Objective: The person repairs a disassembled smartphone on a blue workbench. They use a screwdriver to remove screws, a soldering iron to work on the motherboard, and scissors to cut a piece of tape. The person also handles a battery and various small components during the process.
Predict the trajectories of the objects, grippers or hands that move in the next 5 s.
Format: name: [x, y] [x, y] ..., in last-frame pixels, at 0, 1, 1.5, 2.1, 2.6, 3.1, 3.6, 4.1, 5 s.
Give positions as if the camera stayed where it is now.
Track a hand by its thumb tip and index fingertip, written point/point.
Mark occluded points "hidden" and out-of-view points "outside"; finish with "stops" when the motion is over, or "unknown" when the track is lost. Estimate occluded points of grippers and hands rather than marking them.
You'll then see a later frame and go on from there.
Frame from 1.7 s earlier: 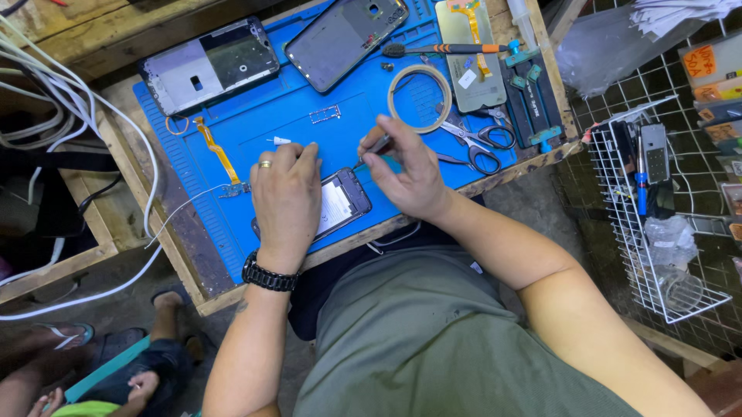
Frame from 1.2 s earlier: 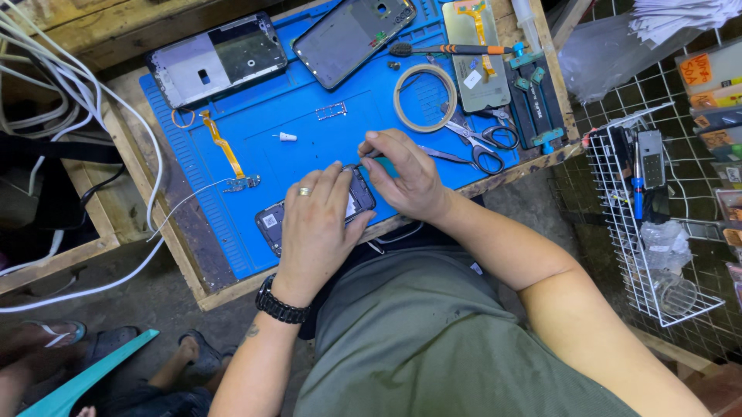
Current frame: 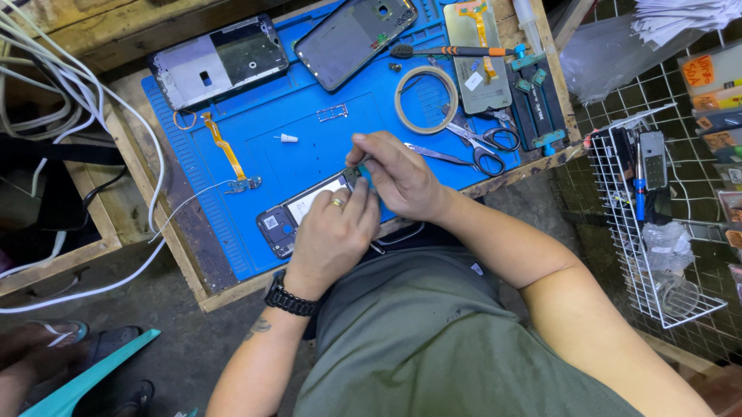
opened phone chassis with white battery: [315, 206] [315, 206] [333, 205] [336, 186] [342, 193] [348, 220] [285, 230] [298, 218] [306, 225]
small black speaker module: [352, 176] [318, 136] [318, 135] [318, 135] [318, 135] [318, 135] [315, 133] [333, 138] [320, 121]
slim silver screwdriver: [362, 160] [400, 133] [408, 138] [395, 163] [386, 151] [376, 151] [329, 143] [357, 127] [369, 105]
left hand: [371, 214]/[368, 190] [336, 179]/[330, 154] [342, 233]/[323, 186] [348, 208]/[310, 170] [332, 193]/[311, 166] [332, 210]/[306, 172] [266, 224]/[223, 197] [283, 214]/[237, 192] [316, 127]/[309, 116]
right hand: [365, 162]/[353, 132] [395, 138]/[410, 95] [406, 140]/[426, 94] [369, 175]/[360, 145] [361, 166]/[348, 148] [354, 162]/[348, 157] [325, 157]/[333, 143] [340, 142]/[331, 139] [338, 124]/[335, 118]

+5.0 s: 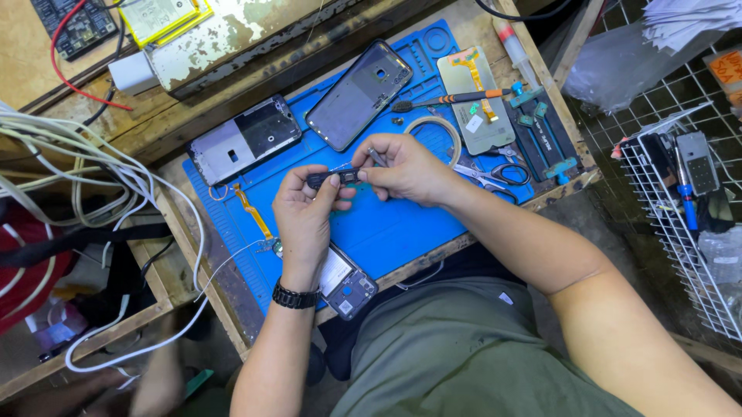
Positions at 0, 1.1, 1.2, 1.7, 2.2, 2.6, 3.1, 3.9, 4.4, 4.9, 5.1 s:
small black speaker module: [334, 177] [341, 183] [342, 181] [306, 177] [200, 60] [194, 57] stops
slim silver screwdriver: [377, 159] [379, 163] [379, 163] [373, 176] [381, 188] [389, 200] [398, 214] stops
black test probe with lead: hidden hidden hidden hidden hidden hidden hidden outside [241, 12] outside [217, 24]
red test probe with lead: [117, 105] [117, 105] [117, 105] [117, 105] [117, 105] [104, 101] [87, 85] [124, 79] [121, 82] [109, 72] [98, 60]
left hand: [334, 177]/[327, 167] [323, 191]/[333, 200] [333, 197]/[323, 186] [316, 185]/[303, 167] [223, 68]/[203, 46] [171, 95]/[140, 75] [135, 86]/[115, 75] [191, 88]/[186, 86] [189, 83]/[183, 74] [184, 75]/[179, 74] [171, 65]/[142, 38]
right hand: [354, 173]/[350, 167] [358, 177]/[351, 173] [359, 177]/[351, 173] [365, 189]/[356, 178] [379, 230]/[364, 213] [363, 207]/[353, 193] outside outside [214, 17]/[220, 10] [206, 8]/[206, 1] [185, 33]/[177, 22]

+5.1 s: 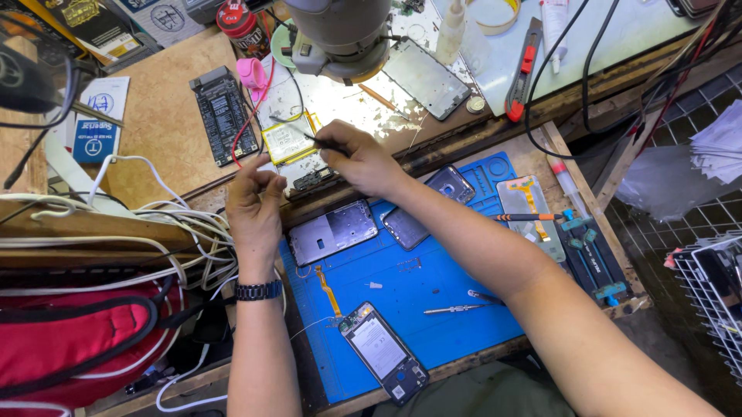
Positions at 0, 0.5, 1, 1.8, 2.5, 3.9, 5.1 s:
black test probe with lead: [326, 144] [297, 160] [295, 163] [339, 138] [348, 143] stops
red test probe with lead: [241, 167] [265, 164] [255, 166] [253, 179] [256, 179] stops
left hand: [284, 167]/[269, 147] [284, 157]/[267, 133] [293, 175]/[291, 170] [312, 176]/[314, 170] [317, 175]/[318, 170] stops
right hand: [303, 150]/[298, 141] [273, 173]/[272, 168] [289, 171]/[287, 161] [317, 141]/[312, 133] [321, 144]/[331, 136] [325, 142]/[335, 136] [331, 146]/[340, 142]

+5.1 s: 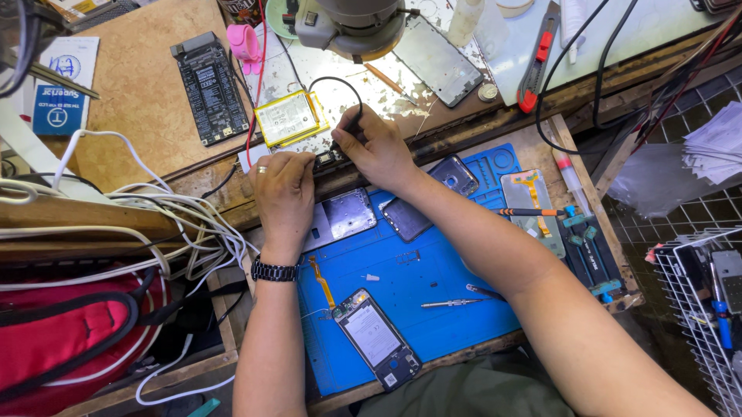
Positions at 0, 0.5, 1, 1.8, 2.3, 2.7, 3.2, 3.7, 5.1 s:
black test probe with lead: [351, 125] [356, 131] [374, 133] [378, 133] [382, 126] [354, 162] [354, 171] [356, 167] [376, 147]
red test probe with lead: [249, 162] [253, 169] [256, 173] [257, 174] [256, 173] [261, 163] [328, 178] [328, 184] [257, 174]
left hand: [311, 163]/[312, 158] [316, 166]/[315, 161] [322, 172]/[322, 167] [323, 171]/[323, 166] [320, 170]/[320, 167] [316, 168]/[314, 166] [326, 180]/[323, 177] [327, 187]/[322, 184] [324, 171]/[321, 166]
right hand: [328, 128]/[338, 123] [341, 137]/[349, 132] [357, 140]/[367, 136] [360, 141]/[370, 137] [364, 134]/[369, 133] [338, 172]/[333, 158] [339, 176]/[340, 170] [346, 175]/[350, 179] [371, 143]/[364, 139]

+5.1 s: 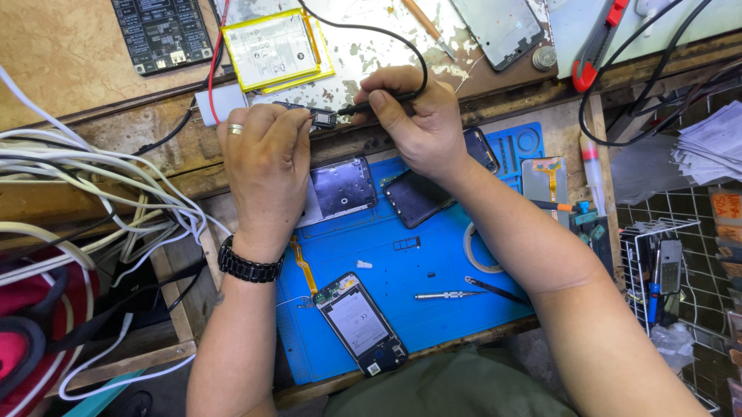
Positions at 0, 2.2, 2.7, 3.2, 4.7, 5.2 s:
small black speaker module: [317, 117] [317, 117] [299, 115] hidden [356, 325] [361, 326]
slim silver screwdriver: [448, 295] [448, 295] [448, 295] [448, 295] [432, 294] [444, 311]
red test probe with lead: [217, 118] [269, 167] [269, 167] [269, 167] hidden hidden
right hand: [375, 96]/[365, 88] [346, 47]/outside [313, 103]/[306, 71] unknown

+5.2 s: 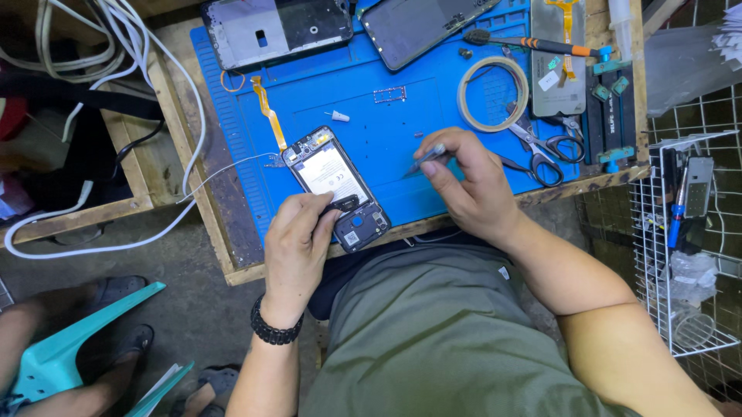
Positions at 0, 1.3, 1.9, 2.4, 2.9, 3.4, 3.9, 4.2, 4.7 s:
small black speaker module: [341, 205] [344, 201] [354, 201] [355, 200] stops
slim silver screwdriver: [428, 156] [401, 175] [401, 175] [401, 175] hidden hidden hidden hidden hidden
black curved tweezers: [514, 166] [484, 149] [390, 179] stops
left hand: [335, 212]/[329, 195] [343, 215]/[332, 196] [350, 213]/[340, 197] [351, 212]/[340, 196] [349, 212]/[340, 202] [340, 225]/[346, 204] stops
right hand: [427, 167]/[428, 152] [475, 160]/[480, 148] [391, 189]/[400, 169] [388, 192]/[399, 173] [389, 191]/[388, 175] [388, 185]/[384, 175] [394, 180]/[382, 175] stops

